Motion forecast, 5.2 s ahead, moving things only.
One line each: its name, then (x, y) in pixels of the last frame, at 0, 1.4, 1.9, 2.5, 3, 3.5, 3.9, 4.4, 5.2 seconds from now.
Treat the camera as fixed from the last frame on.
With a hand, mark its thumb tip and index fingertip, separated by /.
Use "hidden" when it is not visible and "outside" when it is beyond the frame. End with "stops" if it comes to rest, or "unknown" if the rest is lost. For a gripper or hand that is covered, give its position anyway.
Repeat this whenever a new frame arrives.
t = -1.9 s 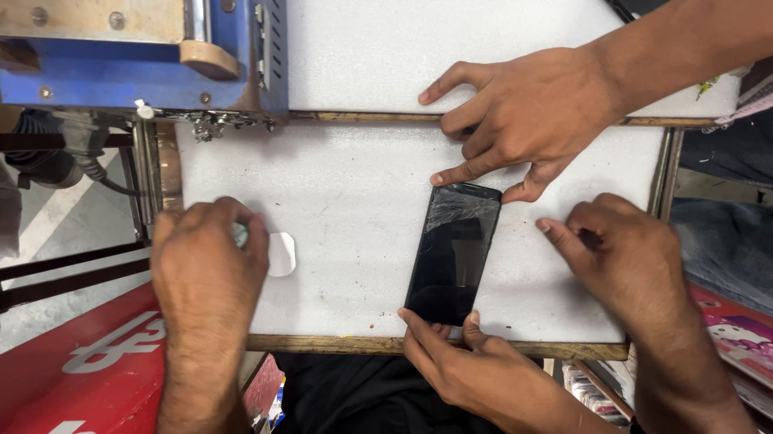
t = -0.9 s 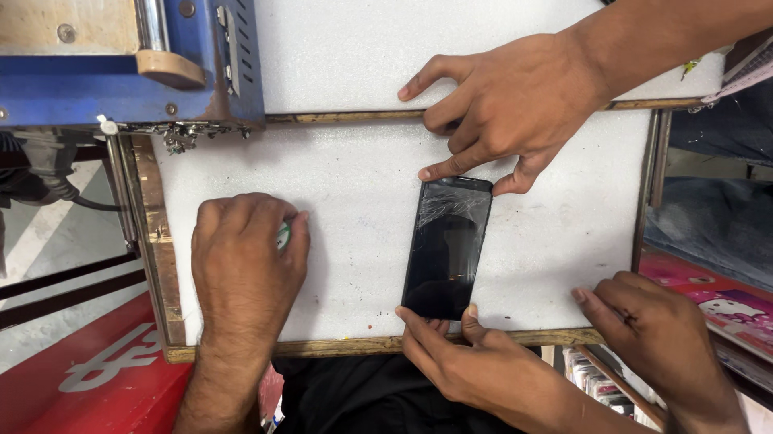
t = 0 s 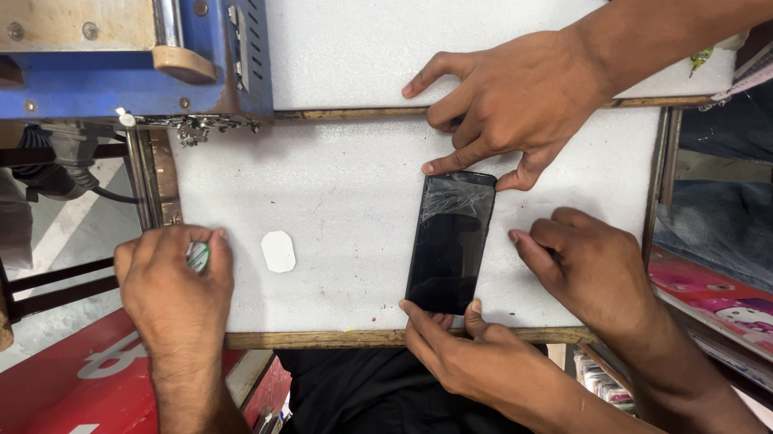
green wire spool: (197, 256) (243, 228) (288, 254) (312, 302) hidden hidden hidden (247, 334) (224, 186)
left hand: (223, 237)/(201, 241) (272, 249)/(269, 221) (319, 284)/(316, 252) (345, 312)/(342, 280) (307, 347)/(306, 326) (319, 312)/(317, 290) (338, 277)/(335, 257) (267, 307)/(262, 296) (247, 164)/(223, 172)
right hand: (516, 239)/(534, 247) (524, 246)/(553, 235) (465, 305)/(449, 294) (460, 324)/(435, 308) (462, 326)/(445, 310) (469, 323)/(455, 315) (470, 325)/(456, 313) (468, 259)/(479, 240) (510, 233)/(537, 239)

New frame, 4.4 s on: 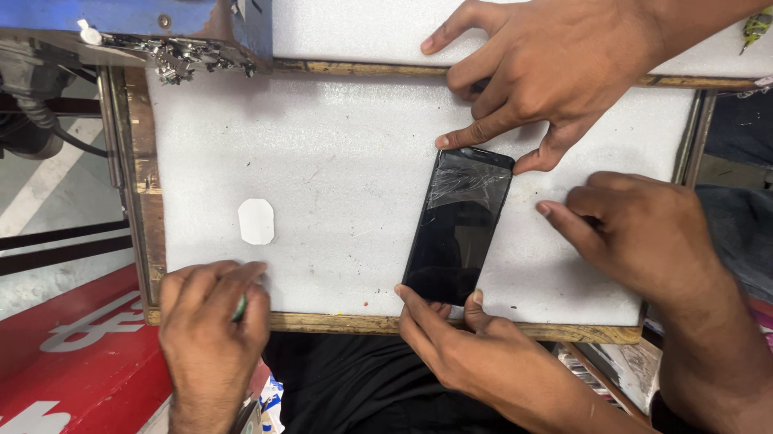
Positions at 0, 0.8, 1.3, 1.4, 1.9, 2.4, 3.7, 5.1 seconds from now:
green wire spool: (238, 307) (220, 142) (211, 129) (214, 135) (248, 150) (279, 161) hidden (307, 153)
left hand: (262, 280)/(256, 267) (247, 120)/(218, 127) (236, 110)/(213, 121) (237, 115)/(217, 129) (280, 135)/(258, 133) (314, 148)/(298, 136) (350, 173)/(332, 164) (335, 127)/(313, 124)
right hand: (489, 239)/(501, 218) (532, 214)/(561, 224) (527, 233)/(548, 239) (532, 236)/(552, 245) (550, 287)/(562, 300) (552, 338)/(571, 356) (569, 173)/(610, 171) (578, 161)/(615, 172)

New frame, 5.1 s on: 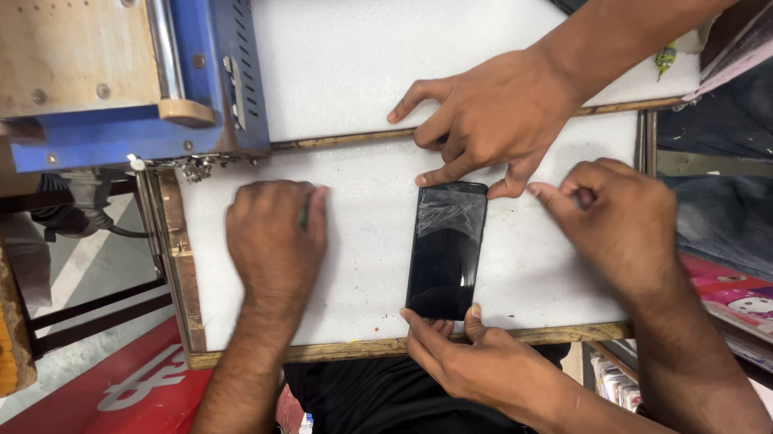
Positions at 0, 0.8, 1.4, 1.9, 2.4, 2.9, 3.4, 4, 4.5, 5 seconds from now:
green wire spool: (303, 217) (288, 198) (286, 226) (268, 244) (272, 244) (272, 230) (288, 290) (258, 257) (233, 228) (253, 213)
left hand: (325, 192)/(306, 192) (310, 179)/(292, 180) (310, 204)/(293, 202) (295, 221)/(279, 217) (291, 222)/(277, 219) (288, 208)/(273, 206) (313, 264)/(299, 258) (279, 227)/(265, 232) (254, 207)/(236, 209) (272, 192)/(256, 192)
right hand: (535, 195)/(567, 201) (530, 189)/(557, 189) (540, 142)/(557, 141) (521, 145)/(541, 135) (506, 138)/(531, 151) (504, 137)/(530, 146) (511, 144)/(535, 146) (468, 301)/(446, 295) (466, 299)/(433, 298) (472, 258)/(440, 257)

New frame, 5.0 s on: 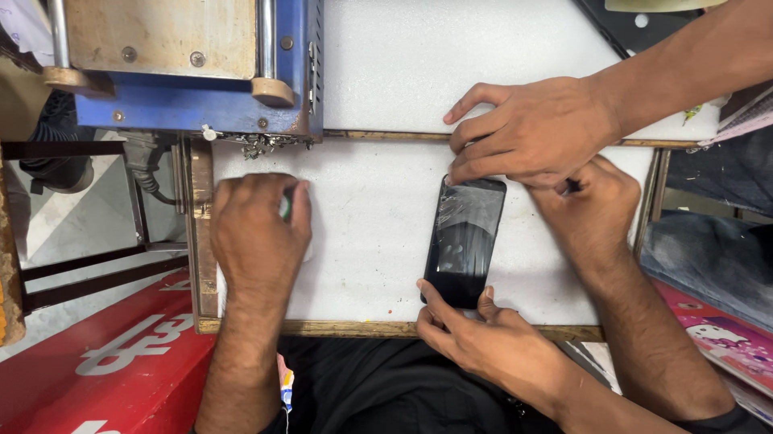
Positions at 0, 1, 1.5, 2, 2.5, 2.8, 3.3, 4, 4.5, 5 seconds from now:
green wire spool: (284, 206) (304, 198) (314, 199) (323, 201) (320, 188) (314, 193) (154, 304) (249, 280) (307, 265) (307, 265)
left hand: (305, 187)/(288, 186) (320, 180)/(304, 174) (338, 183)/(325, 177) (340, 181)/(326, 177) (334, 165)/(319, 162) (330, 170)/(313, 167) (165, 271)/(157, 284) (365, 280)/(342, 260) (482, 292)/(452, 240) (435, 300)/(460, 251)
right hand: (488, 268)/(459, 264) (554, 162)/(565, 175) (573, 157)/(588, 163) (574, 158)/(588, 162) (570, 156)/(587, 160) (574, 148)/(588, 148) (723, 239)/(701, 242) (510, 233)/(502, 210) (505, 212)/(497, 175) (530, 229)/(509, 201)

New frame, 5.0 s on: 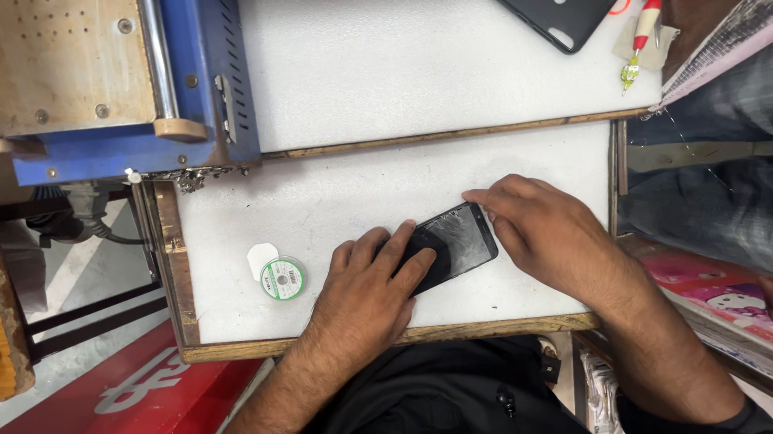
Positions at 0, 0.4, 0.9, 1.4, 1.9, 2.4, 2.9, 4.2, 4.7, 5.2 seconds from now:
long black glass strip: hidden hidden (477, 212) (478, 215) (491, 222) (526, 213) (528, 207) stops
right hand: (492, 222)/(470, 196) (487, 216)/(477, 204) (475, 215)/(478, 208) (480, 221)/(477, 207) (495, 216)/(488, 204) (532, 208)/(527, 196) (505, 249)/(508, 232) (492, 260)/(497, 240) (490, 256)/(498, 244) (492, 251)/(498, 235)

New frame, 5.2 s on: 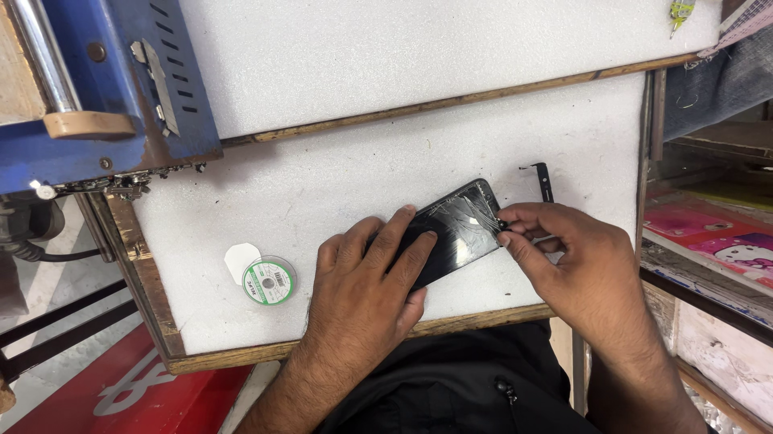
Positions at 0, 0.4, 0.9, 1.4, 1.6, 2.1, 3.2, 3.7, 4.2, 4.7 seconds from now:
small black glass shard: (501, 227) (505, 225) (574, 197) (570, 192) (570, 192) (570, 192) (570, 192) (570, 192) hidden hidden
right hand: (503, 237)/(509, 217) (509, 237)/(515, 218) (576, 203)/(583, 190) (563, 211)/(567, 204) (502, 252)/(505, 221) (470, 239)/(474, 201) (466, 222)/(469, 197) (450, 218)/(459, 206) (520, 194)/(528, 186) (546, 207)/(551, 191)

